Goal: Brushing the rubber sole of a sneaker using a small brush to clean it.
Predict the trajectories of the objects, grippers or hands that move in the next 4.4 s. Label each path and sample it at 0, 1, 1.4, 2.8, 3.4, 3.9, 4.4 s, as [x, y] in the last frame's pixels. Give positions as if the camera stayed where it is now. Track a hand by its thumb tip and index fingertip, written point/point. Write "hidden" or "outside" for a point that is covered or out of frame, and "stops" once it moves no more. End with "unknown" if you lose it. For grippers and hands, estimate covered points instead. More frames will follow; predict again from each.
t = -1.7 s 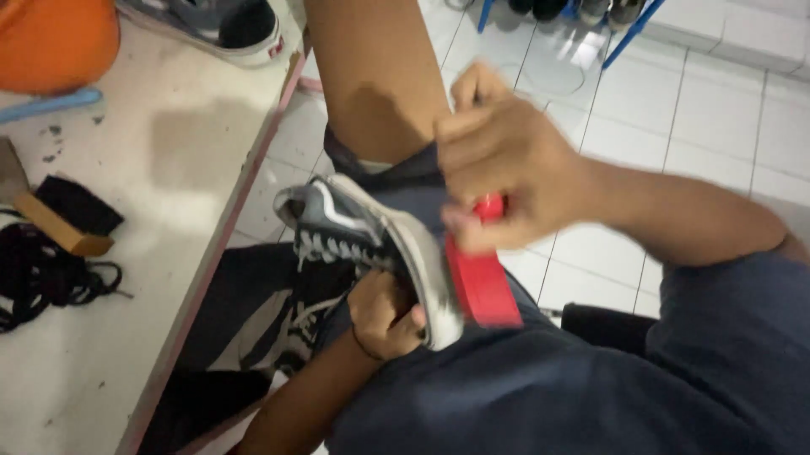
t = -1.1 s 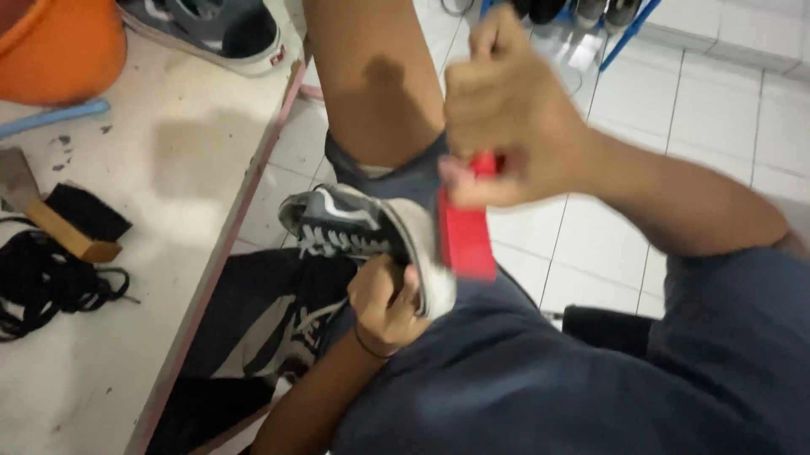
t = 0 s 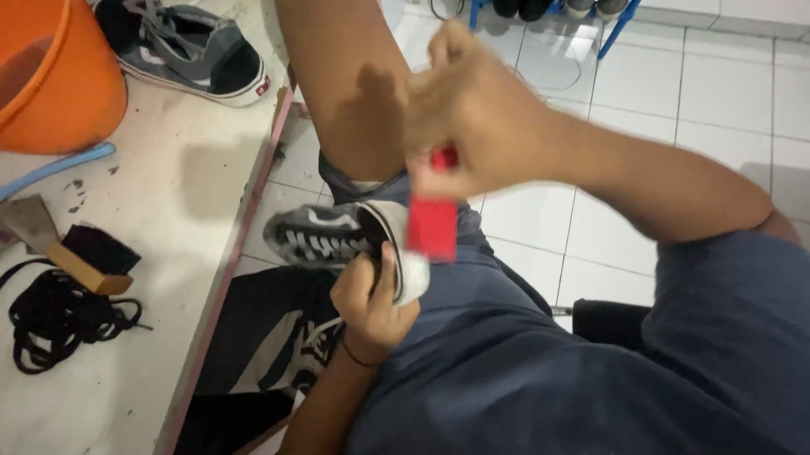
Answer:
grey and black sneaker with white sole: [354, 244] [358, 266] [349, 263] [360, 255] [367, 255] stops
red scrubbing brush: [435, 202] [446, 238] [439, 246] [405, 230] [397, 204] [394, 203] [394, 217]
left hand: [390, 272]/[390, 249] [397, 298]/[389, 274] [393, 290]/[376, 260] [381, 277]/[346, 216] [381, 266]/[351, 217] stops
right hand: [410, 162]/[449, 170] [416, 170]/[467, 179] [407, 165]/[456, 174] [384, 185]/[417, 196] [374, 177]/[407, 188] [381, 166]/[405, 184] [377, 172]/[405, 183]

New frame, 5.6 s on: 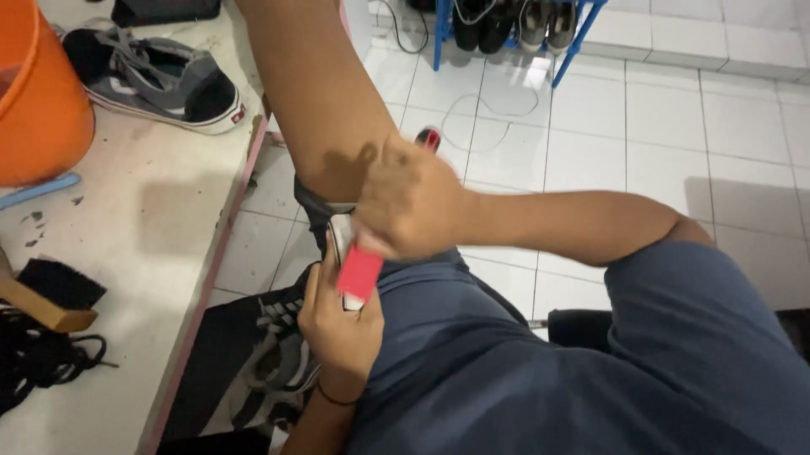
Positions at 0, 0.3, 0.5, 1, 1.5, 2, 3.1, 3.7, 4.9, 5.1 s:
grey and black sneaker with white sole: [339, 259] [334, 255] [343, 277] [325, 256] [323, 256] [318, 260] [336, 277] [325, 284] [309, 297] [313, 307]
red scrubbing brush: [370, 248] [363, 243] [359, 232] [354, 250] [355, 259] [352, 257] [341, 202] [335, 197] [319, 214] [332, 224]
left hand: [357, 273]/[332, 234] [351, 269]/[327, 234] [354, 270]/[338, 249] [345, 270]/[327, 247] [345, 272]/[322, 247] [339, 277]/[318, 256] [351, 284]/[321, 259] [346, 287]/[311, 265] [334, 306]/[290, 283] [338, 310]/[295, 291]
right hand: [350, 189]/[379, 200] [350, 183]/[380, 192] [352, 178]/[380, 192] [354, 185]/[378, 206] [350, 188]/[370, 208] [339, 198]/[365, 217] [340, 182]/[365, 197] [334, 197]/[366, 216] [324, 205]/[352, 204] [321, 222]/[361, 219]

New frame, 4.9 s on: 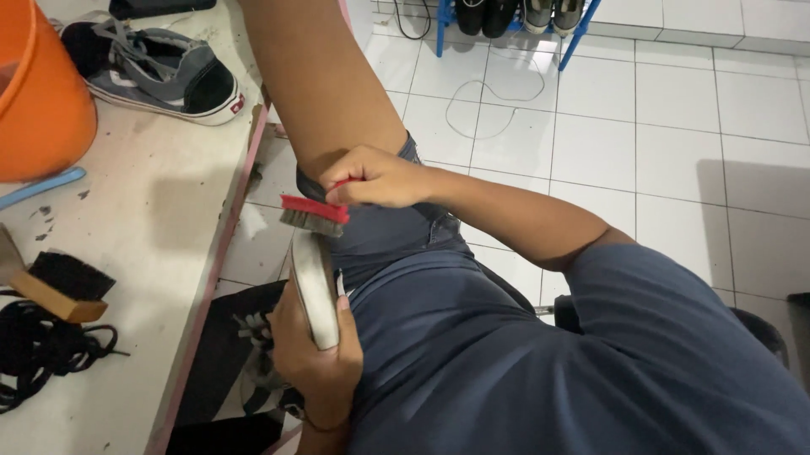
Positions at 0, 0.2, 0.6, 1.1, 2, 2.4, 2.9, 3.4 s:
grey and black sneaker with white sole: [313, 291] [316, 301] [323, 320] [333, 326] [327, 320] [320, 309] stops
red scrubbing brush: [320, 209] [333, 218] [336, 238] [354, 265] [350, 278] [340, 213] [363, 282] [346, 197]
left hand: [338, 300]/[294, 278] [341, 304]/[299, 286] [354, 313]/[302, 300] [355, 317]/[314, 296] [351, 316]/[322, 296] [343, 315]/[311, 298] [344, 319]/[310, 300] [349, 307]/[303, 291]
right hand: [326, 200]/[353, 198] [323, 217]/[363, 213] [331, 218]/[373, 214] [337, 215]/[373, 217] [340, 219]/[377, 228] [349, 196]/[391, 193] [345, 216]/[389, 212] [340, 191]/[379, 189]

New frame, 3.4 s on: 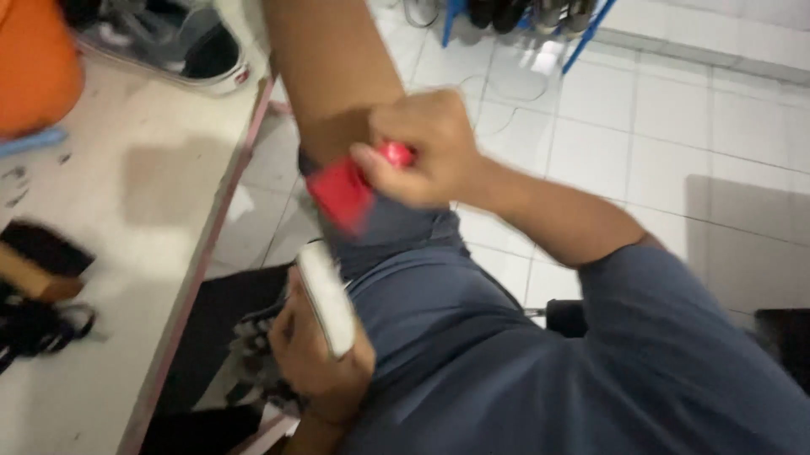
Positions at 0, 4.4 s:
grey and black sneaker with white sole: [320, 303] [345, 255]
red scrubbing brush: [357, 185] [425, 197]
left hand: [345, 299]/[300, 279] outside
right hand: [353, 178]/[391, 178] [407, 201]/[352, 189]

